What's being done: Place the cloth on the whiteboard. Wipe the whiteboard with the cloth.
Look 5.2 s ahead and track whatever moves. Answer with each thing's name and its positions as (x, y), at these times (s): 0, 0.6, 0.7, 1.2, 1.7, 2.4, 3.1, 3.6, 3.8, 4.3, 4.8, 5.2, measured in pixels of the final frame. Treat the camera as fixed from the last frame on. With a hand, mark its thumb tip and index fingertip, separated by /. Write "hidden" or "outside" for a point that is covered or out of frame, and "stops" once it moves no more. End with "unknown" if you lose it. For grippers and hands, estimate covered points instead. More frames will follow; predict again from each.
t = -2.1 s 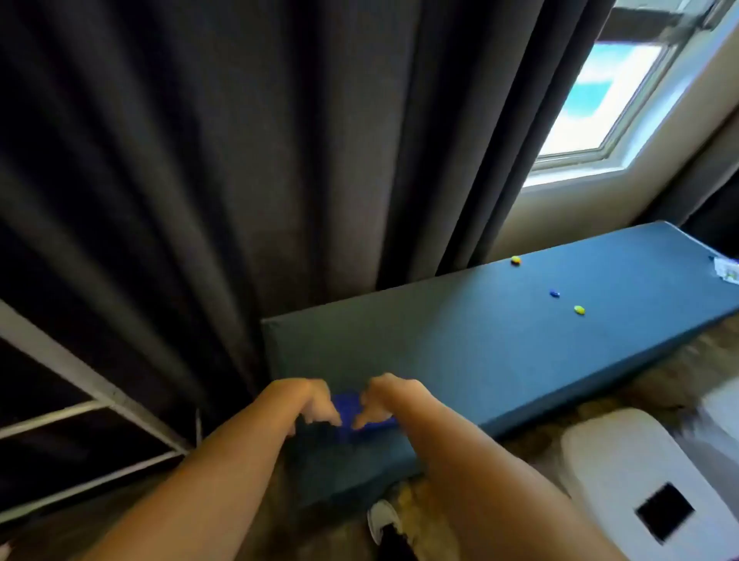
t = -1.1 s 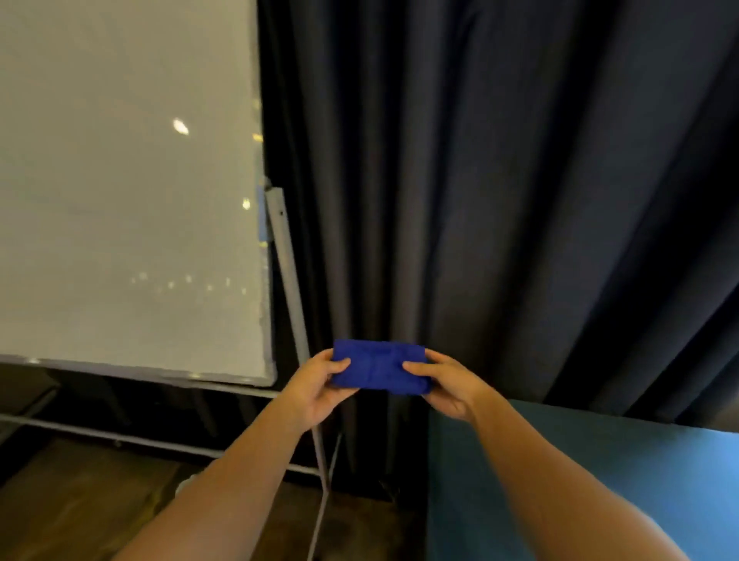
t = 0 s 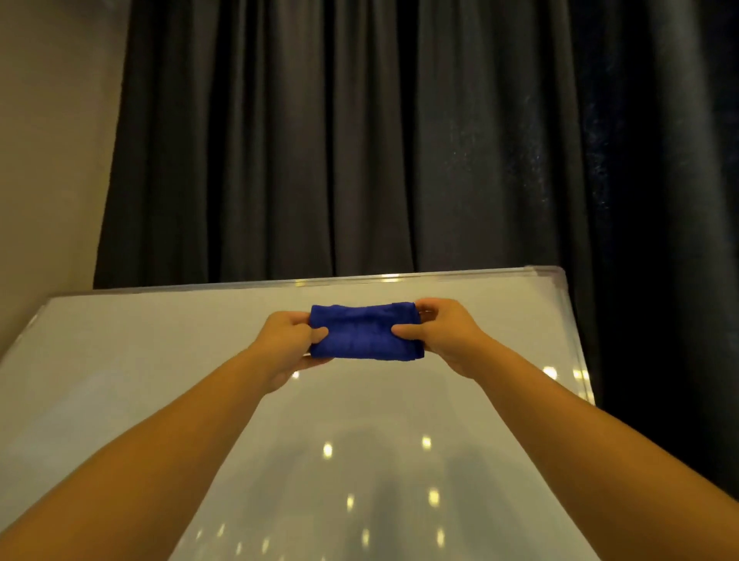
blue cloth: (365, 331) (316, 274) (314, 270) (331, 277) (367, 277) (399, 275) (427, 274) (523, 274) (534, 272) (557, 346) (569, 499) outside
left hand: (326, 331)/(328, 318) (300, 273)/(299, 264) (300, 268)/(297, 259) (300, 279)/(297, 289) (304, 303)/(299, 272) (335, 312)/(327, 273) (388, 320)/(381, 276) (466, 332)/(452, 281) (493, 342)/(474, 287) (506, 346)/(490, 293) (560, 463)/(590, 416) (563, 546)/(609, 497)
right hand: (394, 328)/(400, 313) (332, 274)/(320, 257) (330, 270)/(318, 252) (304, 293)/(320, 264) (324, 283)/(349, 252) (360, 287)/(377, 258) (401, 296)/(405, 266) (483, 289)/(502, 260) (509, 287)/(531, 260) (504, 347)/(564, 331) (500, 477)/(579, 483) outside

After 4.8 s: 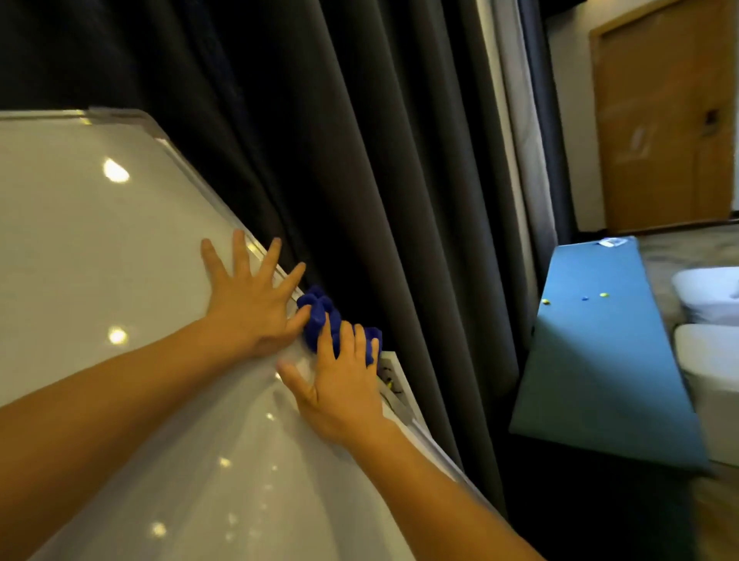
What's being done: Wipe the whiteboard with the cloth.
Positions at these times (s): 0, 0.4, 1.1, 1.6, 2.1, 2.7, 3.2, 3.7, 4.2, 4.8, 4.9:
blue cloth: (335, 326) (389, 403) (466, 499) (472, 516) (507, 531) outside outside outside outside outside outside
left hand: (314, 304)/(301, 255) (350, 366)/(345, 307) (396, 459)/(382, 377) (410, 486)/(404, 405) (459, 556)/(441, 461) outside outside outside outside outside outside
right hand: (280, 361)/(325, 313) (347, 446)/(389, 396) (429, 508)/(454, 474) (438, 533)/(462, 498) (510, 544)/(499, 542) (548, 530)/(519, 557) (548, 551)/outside outside outside outside outside

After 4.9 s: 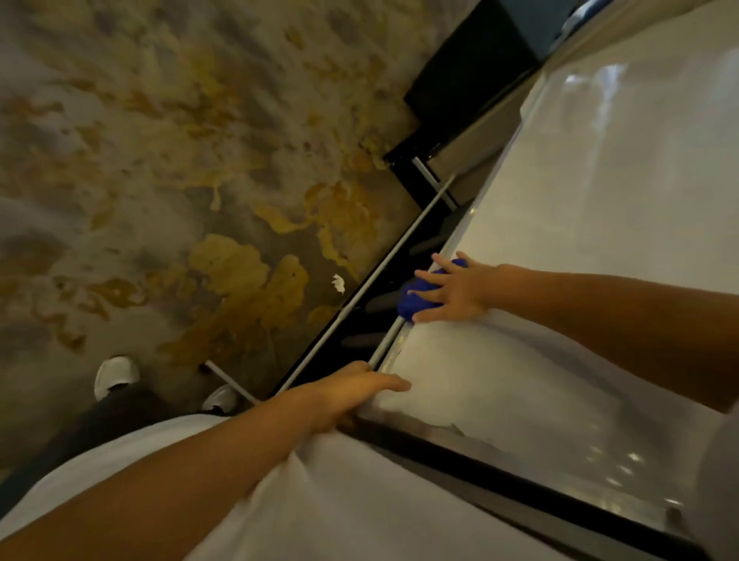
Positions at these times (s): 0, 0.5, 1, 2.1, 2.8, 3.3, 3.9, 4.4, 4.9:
blue cloth: (427, 291) (423, 337) (459, 283) (479, 237) (483, 222) (539, 178) (547, 167) (555, 143) (543, 101)
left hand: (412, 387)/(383, 379) (479, 434)/(410, 362) (502, 385)/(427, 359) (512, 300)/(452, 300) (522, 242)/(473, 251) (560, 189)/(517, 208) (552, 175)/(527, 198) (573, 151)/(552, 181) (555, 117)/(526, 144)
right hand: (416, 320)/(409, 294) (416, 366)/(403, 347) (440, 303)/(440, 277) (465, 266)/(455, 254) (487, 231)/(469, 237) (529, 188)/(522, 188) (541, 172)/(535, 173) (551, 151)/(541, 150) (535, 108)/(529, 105)

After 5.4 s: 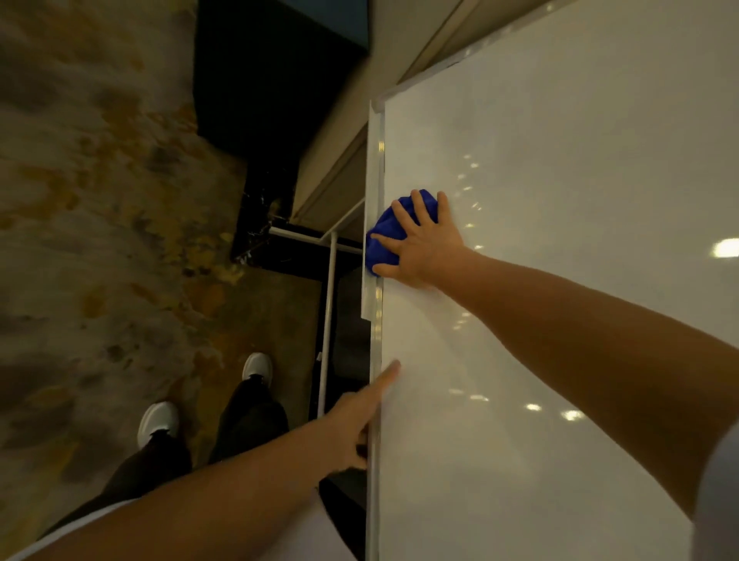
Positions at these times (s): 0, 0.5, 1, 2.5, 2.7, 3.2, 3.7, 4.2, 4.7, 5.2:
blue cloth: (397, 231) (407, 181) (397, 234) (545, 16) (552, 11) outside outside outside outside outside
left hand: (406, 364)/(394, 400) (366, 212)/(407, 244) (364, 145)/(410, 184) (450, 93)/(443, 92) (457, 84)/(443, 88) (521, 73)/(514, 30) (642, 33)/outside outside outside outside
right hand: (372, 266)/(372, 226) (383, 212)/(386, 175) (404, 272)/(373, 244) (520, 18)/(537, 4) (517, 22)/outside outside outside outside outside outside

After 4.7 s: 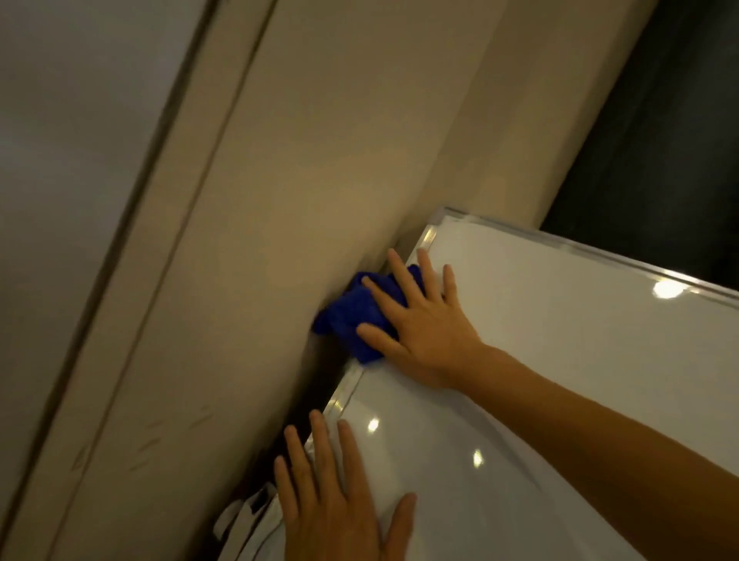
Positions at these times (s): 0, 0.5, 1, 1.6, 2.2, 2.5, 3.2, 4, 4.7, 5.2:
blue cloth: (367, 312) (395, 297) (403, 286) (496, 217) outside outside outside outside outside hidden
left hand: (409, 477)/(341, 428) (437, 432)/(374, 394) (447, 381)/(383, 319) (512, 294)/(458, 240) outside/(715, 273) outside outside outside unknown
right hand: (361, 331)/(360, 280) (391, 333)/(380, 277) (397, 319)/(391, 261) (481, 238)/(489, 208) outside outside outside outside outside unknown

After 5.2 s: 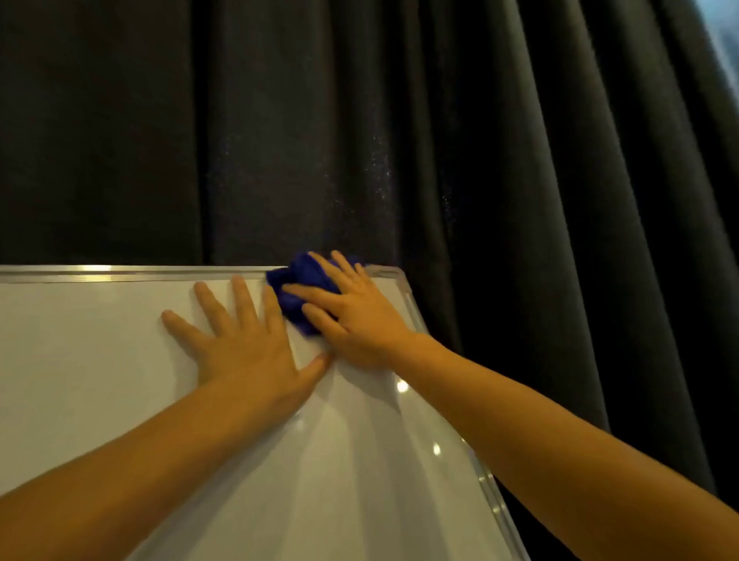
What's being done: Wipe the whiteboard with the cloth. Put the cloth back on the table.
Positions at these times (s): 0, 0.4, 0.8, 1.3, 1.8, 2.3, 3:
blue cloth: (309, 290) (376, 298) (423, 329) outside outside hidden hidden
left hand: (330, 342)/(265, 278) (350, 352)/(301, 282) (363, 354)/(311, 289) (431, 503)/(395, 405) outside unknown
right hand: (306, 304)/(290, 279) (374, 308)/(367, 281) (422, 331)/(421, 311) outside outside unknown

